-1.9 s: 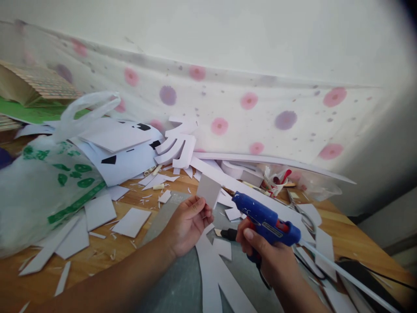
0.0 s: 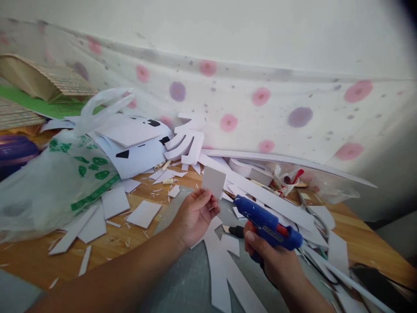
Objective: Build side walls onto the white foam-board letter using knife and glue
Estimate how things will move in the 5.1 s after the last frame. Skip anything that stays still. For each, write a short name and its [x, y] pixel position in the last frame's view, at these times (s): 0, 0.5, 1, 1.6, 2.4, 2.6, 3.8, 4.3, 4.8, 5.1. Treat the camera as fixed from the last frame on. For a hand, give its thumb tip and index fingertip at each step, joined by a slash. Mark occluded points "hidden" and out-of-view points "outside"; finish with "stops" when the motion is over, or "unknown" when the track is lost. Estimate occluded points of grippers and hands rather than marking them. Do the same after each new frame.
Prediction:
blue hot glue gun: [266, 223] [262, 224] [261, 224] [270, 219] [278, 221] [279, 222] [335, 183] [354, 215] [371, 245] [371, 245]
small white foam-board square: [214, 182] [210, 179] [210, 178] [216, 184] [220, 187] [220, 188] [226, 196] [221, 195] [217, 195] [221, 214]
left hand: [213, 191]/[208, 197] [209, 188]/[205, 193] [208, 187]/[204, 192] [214, 191]/[209, 198] [217, 195]/[212, 201] [217, 195]/[213, 200] [222, 200]/[215, 202] unknown
right hand: [245, 232]/[250, 245] [241, 233]/[245, 243] [243, 233]/[246, 237] [253, 228]/[251, 232] [257, 230]/[257, 234] [258, 230]/[258, 232] [323, 188]/[323, 190] unknown

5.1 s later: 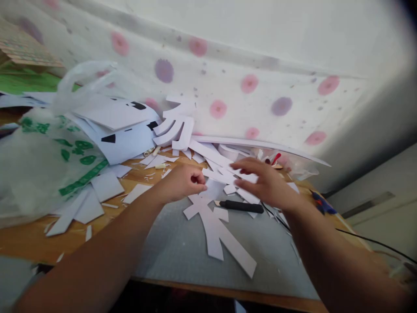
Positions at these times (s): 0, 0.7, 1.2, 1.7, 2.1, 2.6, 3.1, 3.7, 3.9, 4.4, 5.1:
small white foam-board square: [214, 189] [197, 187] [192, 207] [190, 207] stops
left hand: [205, 188]/[202, 190] [192, 179]/[190, 183] [193, 194]/[188, 195] stops
right hand: [240, 179]/[234, 168] [210, 195]/[206, 187] [203, 208]/[197, 203] [200, 209]/[193, 205] [199, 209]/[192, 204] [197, 208]/[190, 204] stops

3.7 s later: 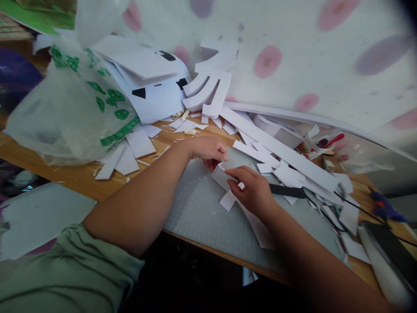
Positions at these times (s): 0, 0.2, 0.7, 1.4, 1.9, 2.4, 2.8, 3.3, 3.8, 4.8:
small white foam-board square: [221, 176] [221, 176] [221, 175] [220, 175] [220, 176] [220, 177] [220, 177] [224, 175] [223, 176] [227, 168]
white foam-board letter with long stem: [257, 223] [257, 223] [257, 223] [257, 223] [257, 223] [257, 223] [257, 223] [257, 223] [257, 223] [267, 211]
black utility knife: [282, 190] [282, 190] [282, 190] [282, 190] [282, 190] [282, 190] [282, 190] [282, 190] [282, 190] [320, 172]
left hand: [225, 164]/[219, 164] [225, 163]/[219, 163] [224, 164]/[220, 164] [225, 163]/[219, 163] [225, 162]/[217, 164] [224, 163]/[217, 165] [225, 163]/[218, 164] [223, 160]/[216, 163] [227, 164]/[218, 164] [229, 155]/[224, 158]
right hand: [231, 179]/[223, 174] [231, 180]/[223, 173] [231, 179]/[223, 174] [230, 179]/[223, 174] [231, 179]/[222, 174] [231, 179]/[222, 174] [231, 178]/[222, 174] [239, 175]/[236, 173] [233, 178]/[235, 188] [314, 176]/[313, 166]

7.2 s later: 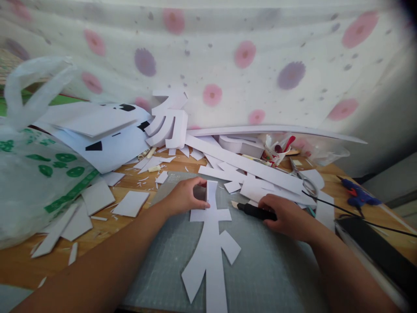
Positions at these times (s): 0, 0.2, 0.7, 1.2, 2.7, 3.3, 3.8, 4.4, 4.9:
black utility knife: [259, 212] [260, 212] [259, 213] [260, 215] [276, 221] stops
white foam-board rectangle: [97, 197] [97, 197] [97, 197] [97, 197] [97, 197] [97, 197] [89, 196] [216, 219] [229, 208]
left hand: [209, 205]/[207, 186] [208, 205]/[207, 185] [208, 212]/[208, 191] [207, 212]/[209, 189] [202, 207]/[200, 175] [73, 213]/[75, 214] [96, 199]/[92, 206] [205, 217]/[210, 216] [200, 187]/[203, 188]
right hand: [270, 220]/[261, 213] [270, 220]/[260, 213] [268, 221]/[260, 214] [268, 222]/[260, 213] [227, 227]/[221, 225] [240, 216]/[238, 218] [237, 219]/[236, 224] [230, 227]/[224, 205] [240, 209]/[238, 211]

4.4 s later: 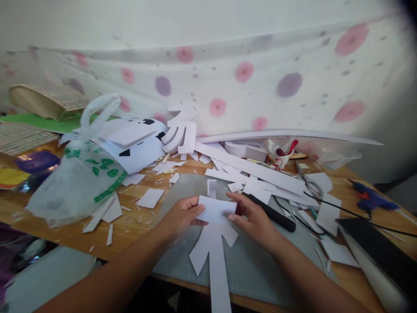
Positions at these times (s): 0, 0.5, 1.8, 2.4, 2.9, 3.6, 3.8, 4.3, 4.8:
black utility knife: [270, 213] [270, 213] [270, 213] [270, 213] [270, 213] [270, 213] [270, 213] [259, 204] [229, 238]
white foam-board rectangle: [216, 210] [229, 203] [217, 209] [217, 207] [217, 206] [215, 206] [216, 204] [220, 203] [216, 203]
left hand: [207, 206]/[212, 208] [205, 185]/[208, 186] [198, 212]/[203, 211] [198, 208]/[202, 212] [198, 209]/[201, 211] [205, 210]/[202, 211] [210, 205]/[210, 207] stops
right hand: [228, 216]/[224, 199] [239, 204]/[237, 207] [225, 205]/[222, 209] [227, 203]/[222, 202] [227, 203]/[221, 202] [226, 203]/[220, 202] [226, 203]/[219, 204] [260, 208]/[259, 197] [230, 233]/[226, 208]

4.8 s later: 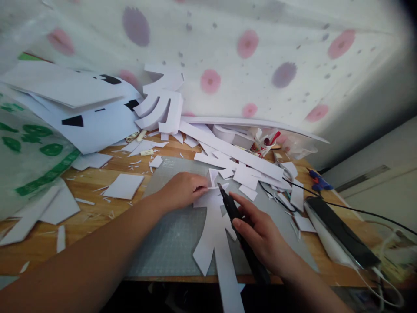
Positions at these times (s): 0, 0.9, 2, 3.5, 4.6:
black utility knife: [238, 226] [230, 228] [226, 238] [212, 260] [156, 257]
white foam-board rectangle: [212, 190] [214, 189] [213, 192] [193, 190] [150, 213]
left hand: [208, 190]/[203, 195] [207, 189]/[202, 195] [204, 191]/[201, 195] [184, 193]/[174, 199] [139, 222]/[139, 226]
right hand: [236, 220]/[228, 194] [226, 224]/[221, 196] [222, 227]/[218, 200] [207, 244]/[200, 204] [164, 258]/[159, 223]

